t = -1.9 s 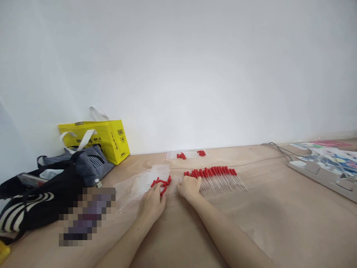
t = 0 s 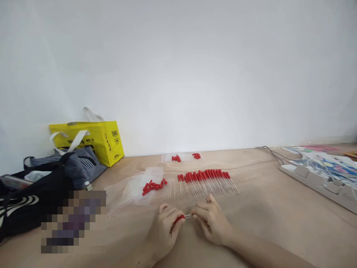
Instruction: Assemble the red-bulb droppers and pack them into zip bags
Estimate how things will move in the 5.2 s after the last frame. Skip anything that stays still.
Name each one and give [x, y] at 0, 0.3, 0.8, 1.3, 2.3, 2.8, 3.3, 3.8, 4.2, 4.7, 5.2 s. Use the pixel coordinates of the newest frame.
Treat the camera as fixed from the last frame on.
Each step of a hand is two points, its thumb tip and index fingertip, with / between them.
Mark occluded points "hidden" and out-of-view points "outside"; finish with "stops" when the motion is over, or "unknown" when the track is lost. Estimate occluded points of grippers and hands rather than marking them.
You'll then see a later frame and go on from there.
red rubber bulb: [180, 218] [181, 221] [178, 195] [184, 183] hidden hidden hidden hidden hidden hidden hidden
clear glass dropper tube: [190, 216] [191, 219] [190, 203] hidden hidden hidden hidden hidden hidden hidden hidden
red rubber bulb: hidden hidden hidden hidden [166, 179] [175, 214] [175, 211] [176, 210] [175, 214] [177, 218] [173, 212]
clear glass dropper tube: hidden hidden hidden hidden [172, 190] [200, 204] [197, 209] [190, 211] [188, 215] [188, 217] [184, 214]
left hand: [182, 218]/[184, 224] [184, 219]/[187, 226] [170, 200]/[172, 196] [158, 197]/[160, 195] [165, 180]/[165, 179] [171, 218]/[175, 219] [176, 213]/[177, 215] [178, 211]/[182, 212] [180, 214]/[182, 217] [182, 218]/[182, 225] [176, 208]/[179, 213]
right hand: [197, 216]/[191, 220] [196, 216]/[192, 222] [196, 206]/[191, 209] [186, 187]/[185, 187] [178, 187]/[177, 189] [209, 206]/[210, 209] [202, 207]/[204, 209] [195, 211]/[195, 217] [195, 216]/[194, 224] [195, 217]/[191, 223] [191, 217]/[185, 218]

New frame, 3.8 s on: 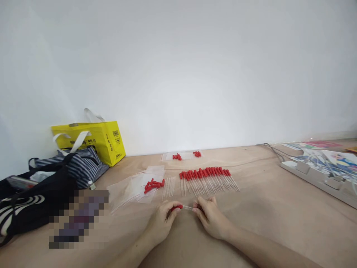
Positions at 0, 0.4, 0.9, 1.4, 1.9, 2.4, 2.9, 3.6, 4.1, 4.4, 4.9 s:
red rubber bulb: [177, 207] [176, 211] [179, 215] [175, 209] [190, 178] [188, 178] hidden hidden hidden hidden hidden
red rubber bulb: hidden hidden hidden hidden hidden hidden [150, 185] [154, 194] [181, 209] [181, 207] [176, 208]
clear glass dropper tube: hidden hidden hidden hidden hidden hidden hidden [178, 180] [200, 199] [195, 206] [189, 209]
left hand: [179, 208]/[183, 209] [181, 211]/[183, 214] [183, 215]/[183, 222] [178, 205]/[181, 210] [152, 191]/[152, 189] [153, 192]/[154, 185] [157, 189]/[158, 187] [157, 192]/[155, 193] [183, 212]/[186, 214] [183, 209]/[186, 211] [182, 206]/[185, 208]
right hand: [196, 208]/[196, 214] [196, 212]/[195, 220] [196, 213]/[193, 219] [192, 214]/[186, 215] [191, 184]/[190, 182] [191, 186]/[187, 186] [175, 181]/[178, 182] [180, 178]/[181, 183] [204, 202]/[202, 206] [199, 208]/[197, 212] [195, 212]/[189, 215]

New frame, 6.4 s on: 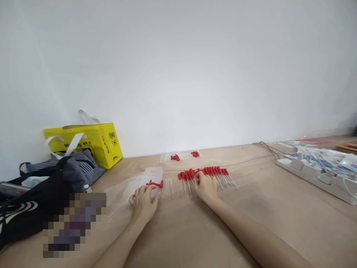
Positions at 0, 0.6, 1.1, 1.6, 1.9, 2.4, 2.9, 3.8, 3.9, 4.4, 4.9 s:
red rubber bulb: hidden hidden [154, 184] [180, 203] [179, 204] [180, 208] [185, 217] [180, 213] [179, 213] [179, 212] [195, 178]
clear glass dropper tube: hidden hidden [167, 188] [203, 194] [193, 202] [191, 208] [193, 215] [192, 211] [192, 212] [191, 211] [200, 186]
left hand: [156, 193]/[156, 189] [151, 185]/[155, 181] [152, 187]/[156, 186] [179, 205]/[184, 203] [182, 204]/[185, 204] [182, 206]/[185, 209] [186, 215]/[188, 220] [185, 212]/[185, 217] [186, 213]/[185, 217] [184, 212]/[184, 216] [154, 190]/[153, 185]
right hand: [197, 180]/[196, 178] [178, 183]/[179, 184] [174, 184]/[173, 186] [205, 195]/[199, 195] [198, 204]/[194, 207] [198, 210]/[190, 212] [199, 213]/[195, 220] [198, 210]/[198, 219] [197, 210]/[199, 220] [195, 209]/[197, 218] [200, 184]/[197, 183]

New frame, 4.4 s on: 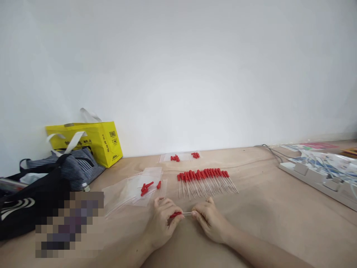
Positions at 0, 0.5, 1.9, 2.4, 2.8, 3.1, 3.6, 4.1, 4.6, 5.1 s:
red rubber bulb: [176, 214] [195, 180] hidden hidden hidden hidden hidden hidden hidden hidden
clear glass dropper tube: [189, 214] [200, 188] hidden hidden hidden hidden hidden hidden hidden hidden
red rubber bulb: [159, 185] [159, 185] [156, 182] [175, 212] [176, 211] [174, 205] [173, 210] [175, 215] [173, 209] [181, 186]
clear glass dropper tube: hidden hidden [162, 189] [191, 192] [193, 202] [188, 206] [187, 210] [188, 214] [186, 210] [191, 195]
left hand: [182, 215]/[182, 219] [152, 191]/[151, 185] [153, 186]/[153, 186] [169, 211]/[172, 213] [179, 211]/[181, 213] [178, 205]/[179, 208] [177, 209]/[179, 212] [180, 215]/[183, 216] [178, 210]/[180, 213] [163, 202]/[163, 184]
right hand: [194, 212]/[195, 222] [199, 186]/[196, 185] [164, 187]/[167, 190] [196, 194]/[195, 199] [200, 207]/[195, 210] [196, 211]/[192, 215] [197, 214]/[191, 218] [195, 213]/[190, 218] [192, 211]/[189, 213] [194, 198]/[191, 201]

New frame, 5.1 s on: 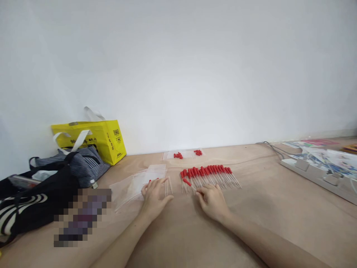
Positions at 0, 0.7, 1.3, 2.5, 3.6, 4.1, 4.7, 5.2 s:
red rubber bulb: hidden [150, 187] [157, 182] [180, 198] [181, 208] [184, 182] [186, 177] hidden
clear glass dropper tube: hidden hidden [168, 185] [191, 201] [191, 207] [193, 191] hidden hidden
left hand: [170, 197]/[169, 180] [152, 187]/[152, 185] [154, 185]/[158, 179] [184, 200]/[185, 199] [187, 207]/[187, 211] [171, 192]/[170, 182] [151, 184]/[151, 181] [147, 185]/[147, 179]
right hand: [199, 193]/[196, 196] [187, 184]/[186, 185] [173, 183]/[174, 185] [197, 206]/[190, 205] [199, 206]/[193, 209] [196, 194]/[192, 192] [189, 183]/[188, 182] [167, 184]/[170, 186]

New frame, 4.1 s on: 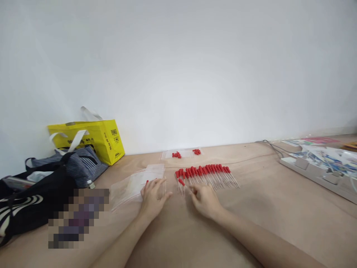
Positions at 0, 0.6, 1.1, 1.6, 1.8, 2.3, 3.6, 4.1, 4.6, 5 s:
red rubber bulb: [147, 183] [147, 184] [145, 185] [149, 184] [162, 190] [177, 198] [179, 202] [213, 173] hidden hidden
clear glass dropper tube: hidden hidden hidden [165, 181] [180, 184] [189, 199] [189, 202] [218, 182] hidden hidden
left hand: [168, 192]/[167, 182] [149, 185]/[149, 181] [144, 186]/[145, 179] [152, 184]/[155, 181] [164, 191]/[167, 187] [178, 198]/[182, 197] [181, 201]/[184, 199] [156, 185]/[159, 182] [153, 186]/[158, 180] [157, 184]/[160, 182]
right hand: [194, 194]/[189, 192] [186, 183]/[186, 182] [164, 184]/[167, 186] [167, 183]/[170, 185] [183, 186]/[181, 187] [196, 204]/[189, 205] [195, 203]/[191, 205] [214, 175]/[212, 176] [171, 185]/[174, 184] [168, 183]/[170, 183]

